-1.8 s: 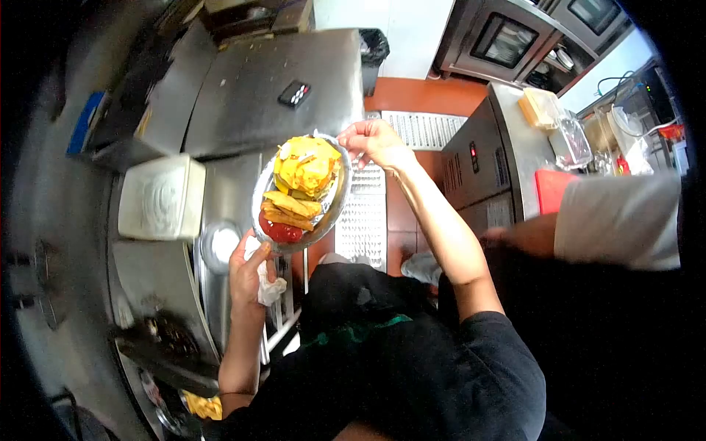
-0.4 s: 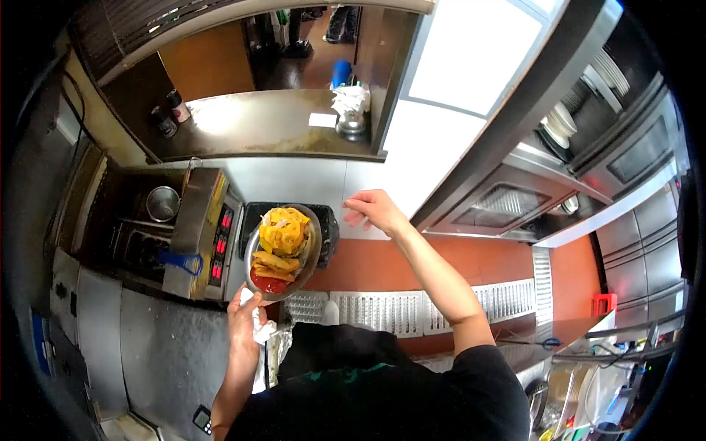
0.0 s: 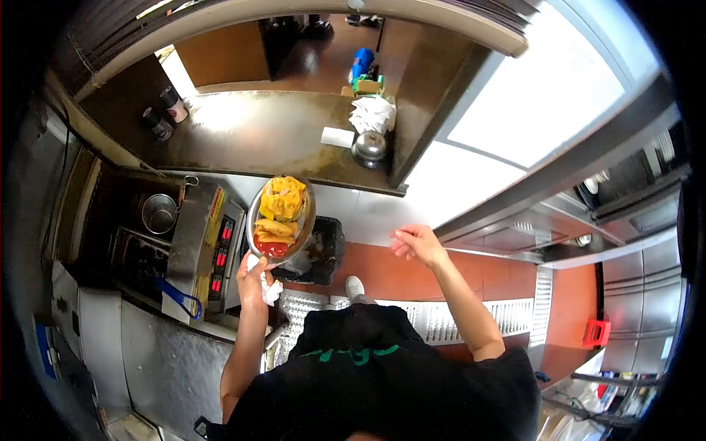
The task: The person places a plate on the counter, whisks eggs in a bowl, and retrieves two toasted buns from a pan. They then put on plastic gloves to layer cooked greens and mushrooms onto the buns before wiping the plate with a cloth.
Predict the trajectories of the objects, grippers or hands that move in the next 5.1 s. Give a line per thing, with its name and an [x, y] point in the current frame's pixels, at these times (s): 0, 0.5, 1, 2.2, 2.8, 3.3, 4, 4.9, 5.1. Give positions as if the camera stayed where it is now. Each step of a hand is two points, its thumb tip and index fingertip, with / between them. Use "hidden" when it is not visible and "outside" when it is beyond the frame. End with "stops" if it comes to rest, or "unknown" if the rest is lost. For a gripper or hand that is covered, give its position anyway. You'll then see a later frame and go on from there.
oval metal plate with burger, potato wedges and ketchup: [280, 219] [285, 173] [282, 156] hidden hidden hidden hidden [278, 150] [278, 150]
white paper towel: [269, 288] [275, 234] [274, 216] outside outside outside outside [263, 341] [262, 302]
white paper order ticket: hidden hidden hidden hidden hidden hidden hidden [350, 199] [365, 110]
left hand: [264, 260]/[259, 248] [272, 209]/[267, 202] [268, 188]/[268, 186] outside outside outside outside [275, 338]/[274, 330] [269, 297]/[267, 288]
right hand: [397, 232]/[391, 237] [417, 220]/[411, 225] [415, 229]/[409, 234] outside outside unknown

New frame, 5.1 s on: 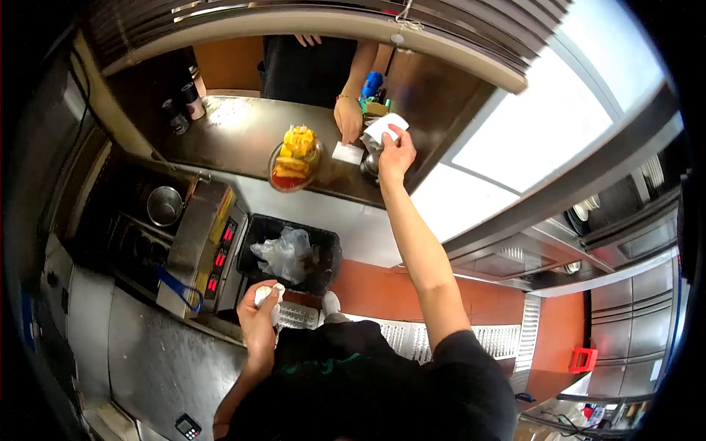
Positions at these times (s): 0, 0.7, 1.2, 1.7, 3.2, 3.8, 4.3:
white paper towel: [268, 298] [251, 282] [276, 260] [294, 245] hidden hidden hidden
white paper order ticket: [386, 129] [364, 123] hidden hidden hidden hidden hidden
left hand: [276, 293]/[275, 284] [249, 273]/[252, 268] [246, 262]/[276, 249] [308, 316]/[282, 314] unknown
right hand: [384, 136]/[388, 129] [388, 126]/[400, 125] [280, 249]/[281, 257] [290, 236]/[284, 235] unknown

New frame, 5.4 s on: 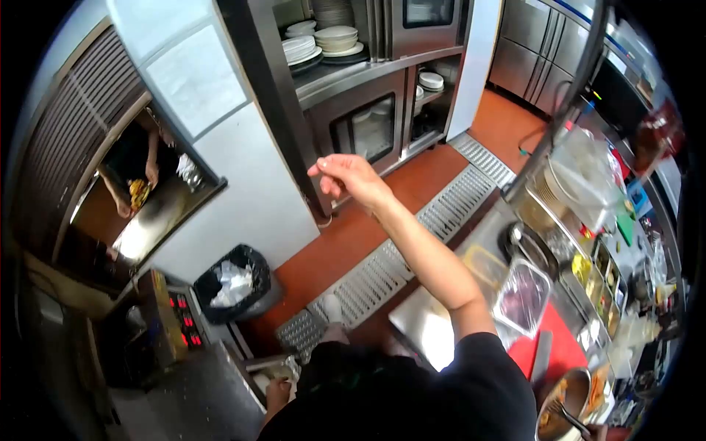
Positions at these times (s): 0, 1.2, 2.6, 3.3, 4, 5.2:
white oval plate: hidden hidden [334, 71] [344, 353] outside hidden
left hand: [290, 382]/[286, 378] [377, 36]/[358, 24] [350, 59]/[348, 72] [368, 347]/[370, 356] outside unknown
right hand: [321, 162]/[314, 175] [462, 17]/[459, 19] [435, 8]/[431, 7] [170, 251]/[172, 258] outside unknown

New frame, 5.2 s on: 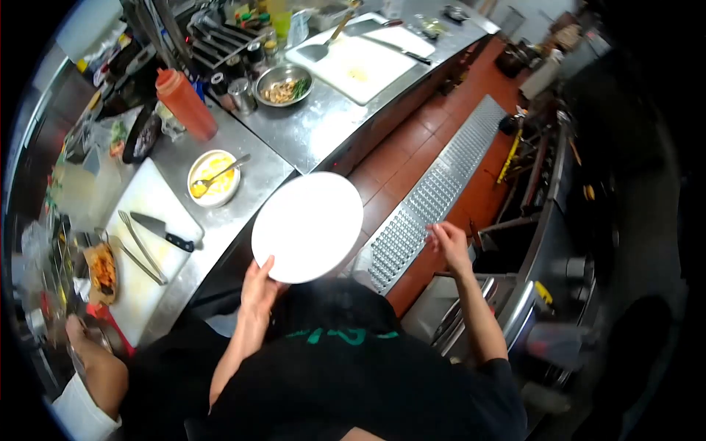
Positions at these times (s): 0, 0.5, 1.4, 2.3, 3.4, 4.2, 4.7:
white oval plate: [308, 227] [312, 146] [311, 117] stops
white paper towel: hidden hidden [102, 41] [298, 113] [337, 132] [363, 114] [375, 87]
chef's knife with black handle: [399, 50] [399, 50] hidden [387, 44] [368, 77] [390, 91] [388, 68]
left hand: [273, 256]/[276, 246] [292, 167]/[290, 169] [292, 110]/[287, 107] [309, 88]/[304, 94] [338, 97]/[345, 115] [368, 92]/[365, 93] [392, 70]/[382, 69]
right hand: [436, 224]/[427, 229] [334, 81]/[334, 88] [126, 30]/[129, 33] [398, 49]/[394, 39] [393, 78]/[383, 70] [419, 85]/[405, 84] [413, 69]/[402, 58]

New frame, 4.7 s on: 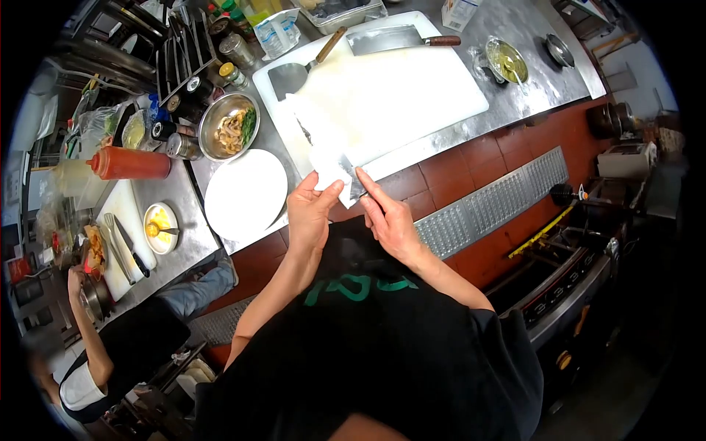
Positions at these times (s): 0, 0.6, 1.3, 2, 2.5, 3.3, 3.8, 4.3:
white paper towel: [333, 174] [247, 93] [278, 224] [351, 176] [274, 95] [520, 140] [592, 102] [598, 47]
chef's knife with black handle: [342, 170] [388, 185] [341, 184] [361, 176] [395, 165] [395, 93] stops
left hand: [338, 183]/[333, 167] [253, 102]/[251, 93] [263, 224]/[272, 220] [360, 178]/[346, 149] [292, 91]/[277, 86] [511, 127]/[499, 120] [565, 97]/[559, 95] [555, 107]/[550, 109]
right hand: [363, 201]/[358, 169] [418, 210]/[415, 185] [371, 198]/[360, 178] [384, 202]/[383, 172] [432, 184]/[422, 157] [532, 124]/[529, 98] [592, 99]/[593, 96] [604, 48]/[606, 45]

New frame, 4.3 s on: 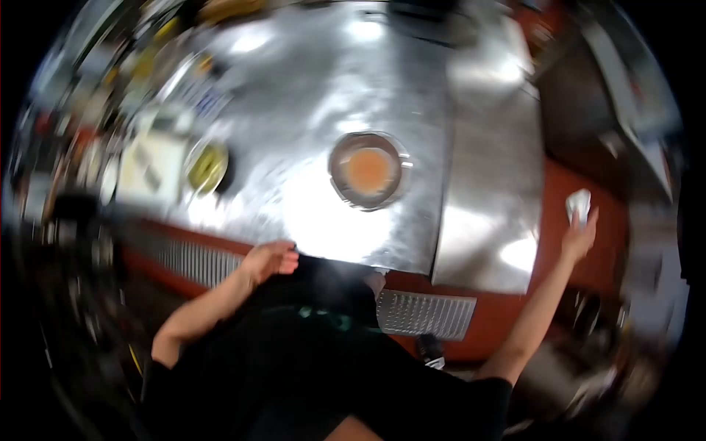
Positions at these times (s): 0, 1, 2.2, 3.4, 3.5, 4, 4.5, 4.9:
metal bowl of beaten eggs with whisk: [201, 69] [201, 69] [94, 171] [94, 195] [96, 192] [99, 178] stops
small hot sauce bottle with red cap: hidden hidden hidden [125, 83] [125, 83] [93, 99] [67, 117] [50, 130]
left hand: [282, 246]/[290, 246] [168, 293]/[172, 290] [83, 204]/[88, 197] [92, 206]/[96, 201] [94, 202]/[97, 197] [97, 187]/[100, 182] [92, 198]/[95, 199] [79, 184]/[81, 182]
right hand: [585, 214]/[600, 211] [210, 80]/[211, 80] [89, 173]/[93, 173] [107, 157]/[110, 155] [108, 153]/[111, 152] [139, 64]/[144, 56] [126, 49]/[131, 42] [43, 135]/[46, 130]

